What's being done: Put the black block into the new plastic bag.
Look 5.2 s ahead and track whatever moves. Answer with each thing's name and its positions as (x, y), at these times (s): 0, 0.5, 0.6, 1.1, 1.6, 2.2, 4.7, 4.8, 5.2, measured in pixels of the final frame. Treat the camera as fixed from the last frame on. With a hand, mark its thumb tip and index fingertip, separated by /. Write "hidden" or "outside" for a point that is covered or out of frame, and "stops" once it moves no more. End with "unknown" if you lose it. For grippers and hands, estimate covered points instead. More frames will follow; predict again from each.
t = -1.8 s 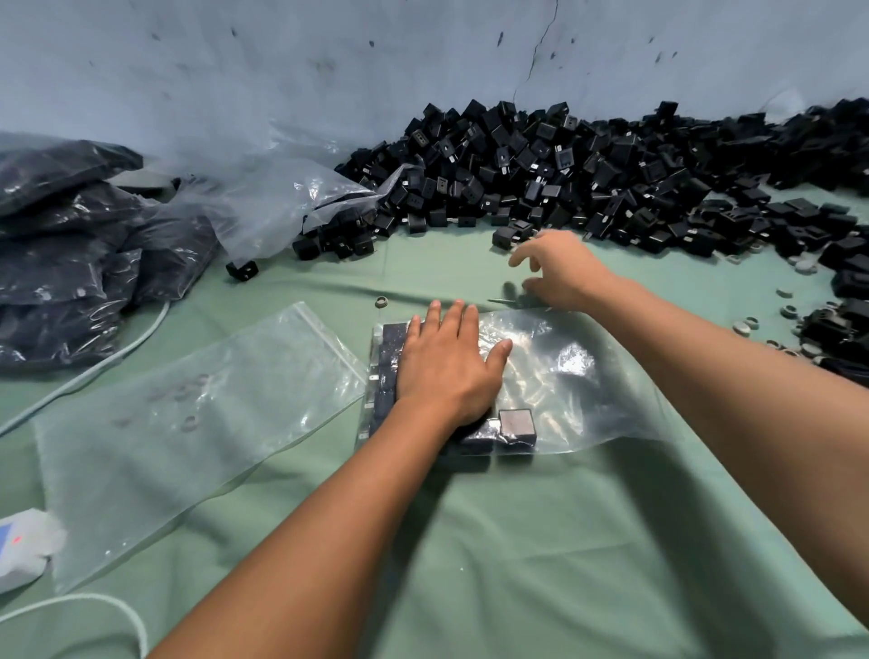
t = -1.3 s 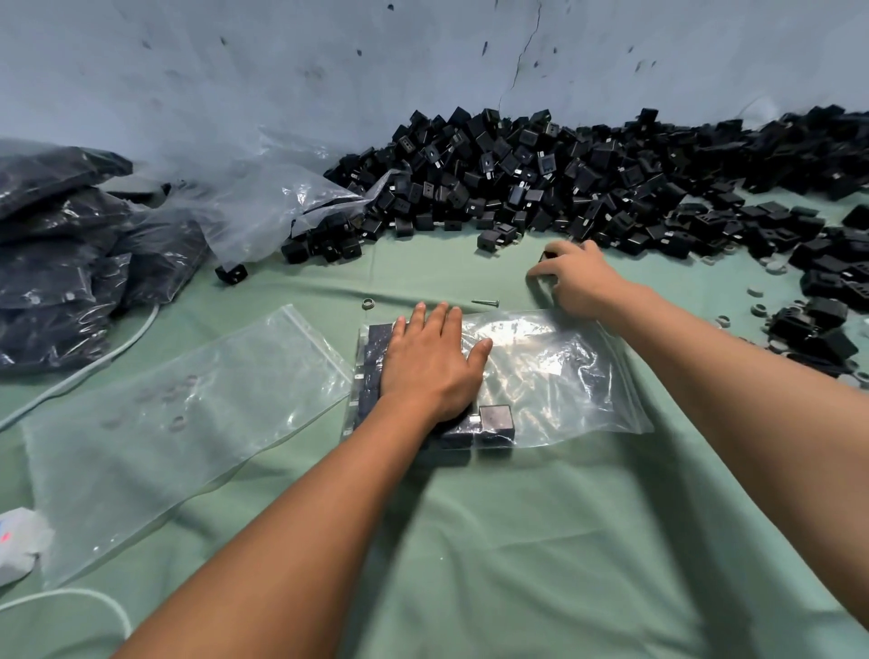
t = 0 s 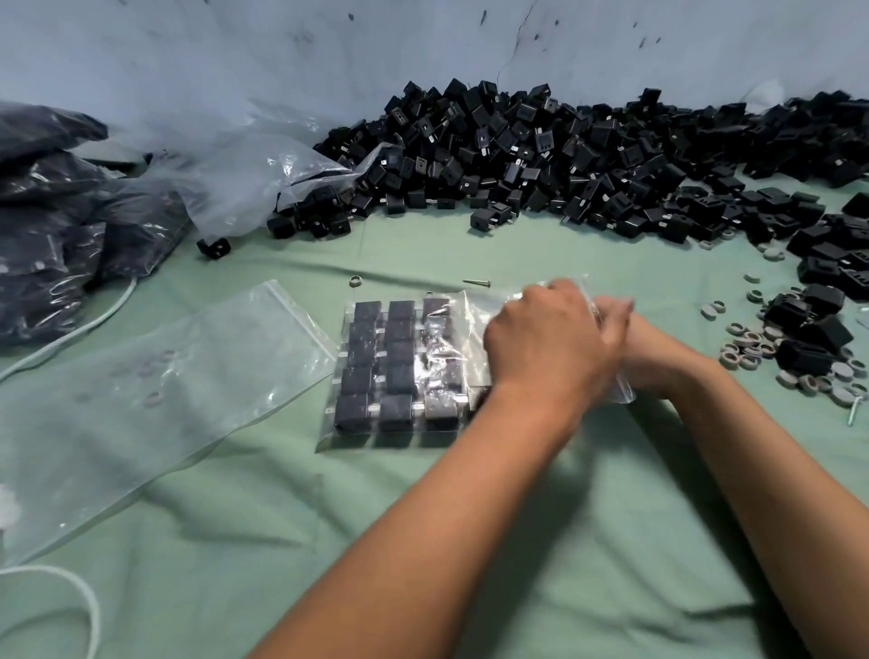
black charger block: hidden hidden hidden hidden hidden (617, 271) (488, 347) stops

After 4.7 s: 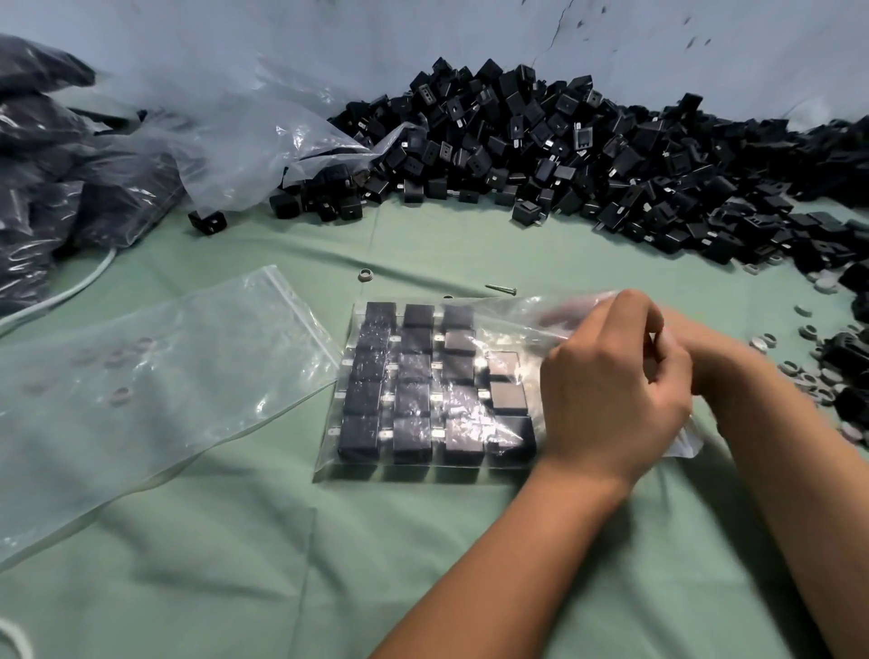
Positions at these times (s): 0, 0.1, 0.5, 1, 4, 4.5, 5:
black charger block: (525, 213) (525, 213) (525, 213) (548, 233) hidden hidden (499, 334)
left hand: (657, 332)/(649, 335) (648, 334)/(643, 337) (640, 353)/(635, 356) (639, 359)/(633, 355) (673, 350)/(671, 340) (672, 350)/(671, 341) (651, 334)/(645, 332)

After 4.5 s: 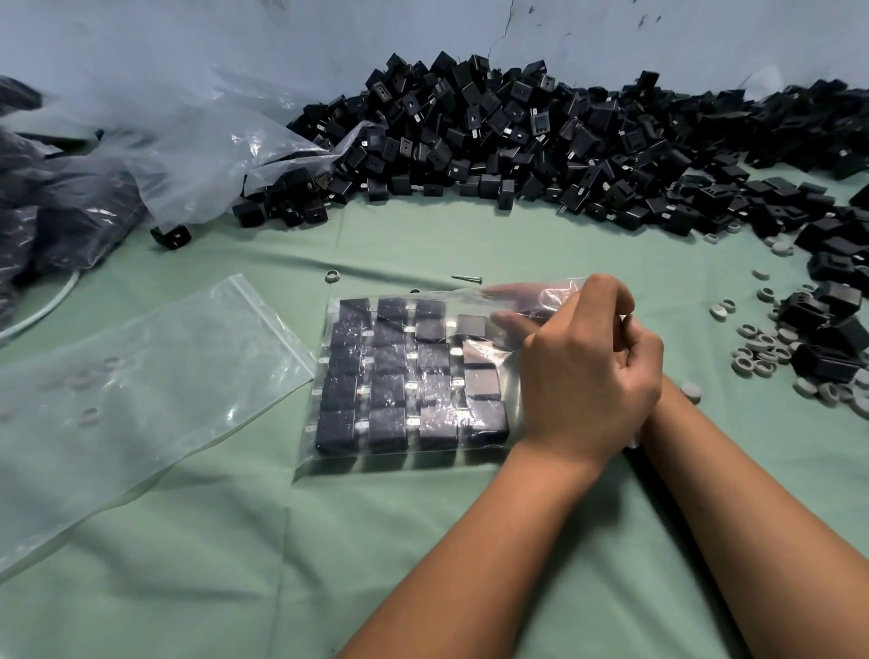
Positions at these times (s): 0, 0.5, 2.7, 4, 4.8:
black charger block: hidden hidden (558, 317) (472, 298) (468, 295)
left hand: (623, 323)/(620, 313) (605, 309)/(599, 307) (512, 277)/(511, 276) (504, 278)/(501, 282) (511, 268)/(505, 278)

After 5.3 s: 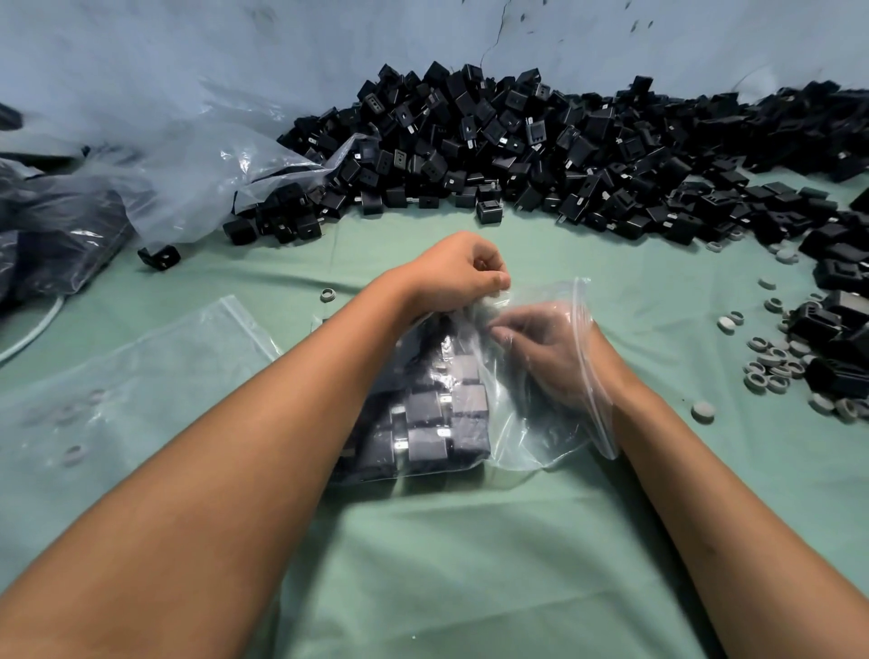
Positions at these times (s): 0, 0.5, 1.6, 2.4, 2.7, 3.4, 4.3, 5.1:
clear zip bag with rows of black blocks: (466, 385) (458, 383) (465, 383) (479, 380) (479, 395) (479, 395) (479, 395) (450, 398)
bunch of black charger blocks: hidden hidden (431, 144) (431, 144) (431, 144) (407, 145) (416, 216) (462, 245)
left hand: (502, 279)/(499, 289) (442, 313)/(435, 314) (433, 318)/(423, 304) (462, 347)/(431, 294) (432, 231)/(401, 228) (397, 150)/(376, 129) (466, 235)/(467, 247) (545, 334)/(567, 328)
right hand: (497, 328)/(486, 339) (494, 326)/(478, 321) (478, 358)/(479, 366) (532, 317)/(530, 331) (548, 200)/(541, 213) (402, 139)/(415, 113) (460, 251)/(460, 243) (617, 271)/(602, 322)

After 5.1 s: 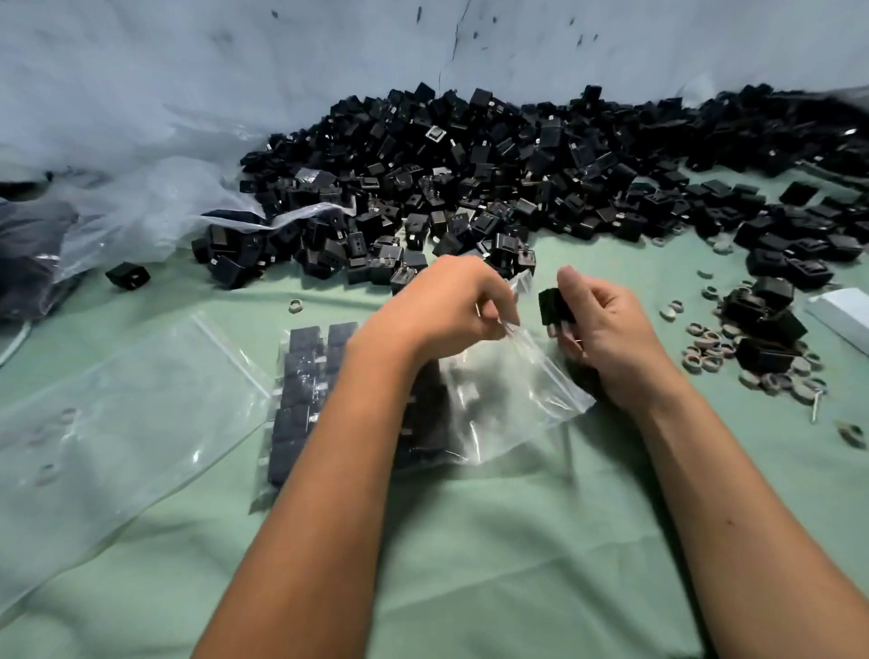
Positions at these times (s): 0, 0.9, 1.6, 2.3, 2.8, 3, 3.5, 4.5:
clear zip bag with rows of black blocks: (421, 397) (434, 396) (437, 399) (440, 392) (443, 389) (442, 388) (437, 391) (431, 397)
black charger block: (554, 307) (514, 370) (481, 399) (480, 437) stops
black charger block: hidden hidden hidden hidden hidden hidden (486, 254) (534, 316)
left hand: (498, 329)/(518, 323) (533, 328)/(543, 313) (536, 337)/(549, 323) (414, 304)/(414, 298) (412, 308)/(410, 318) (446, 283)/(458, 269) (505, 273)/(497, 218) (505, 310)/(528, 294)
right hand: (556, 268)/(546, 316) (524, 359)/(498, 367) (493, 403)/(470, 380) (494, 426)/(484, 402) (532, 310)/(538, 319) (546, 290)/(546, 302) (573, 256)/(564, 272) (534, 306)/(524, 314)

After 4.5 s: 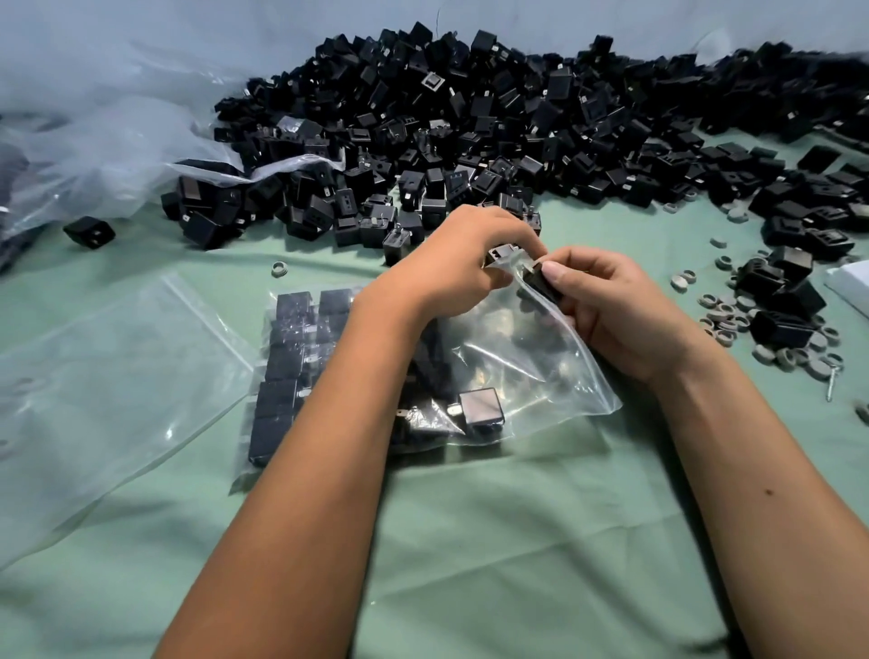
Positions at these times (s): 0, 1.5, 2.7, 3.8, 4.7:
black charger block: (543, 283) (478, 364) (472, 373) (479, 371) (479, 371)
black charger block: hidden hidden hidden (374, 236) (549, 316)
left hand: (510, 277)/(535, 260) (519, 258)/(525, 246) (530, 260)/(539, 242) (364, 249)/(366, 224) (515, 259)/(542, 241)
right hand: (545, 271)/(532, 281) (505, 327)/(513, 321) (467, 356)/(463, 340) (553, 263)/(551, 269) (591, 239)/(585, 242)

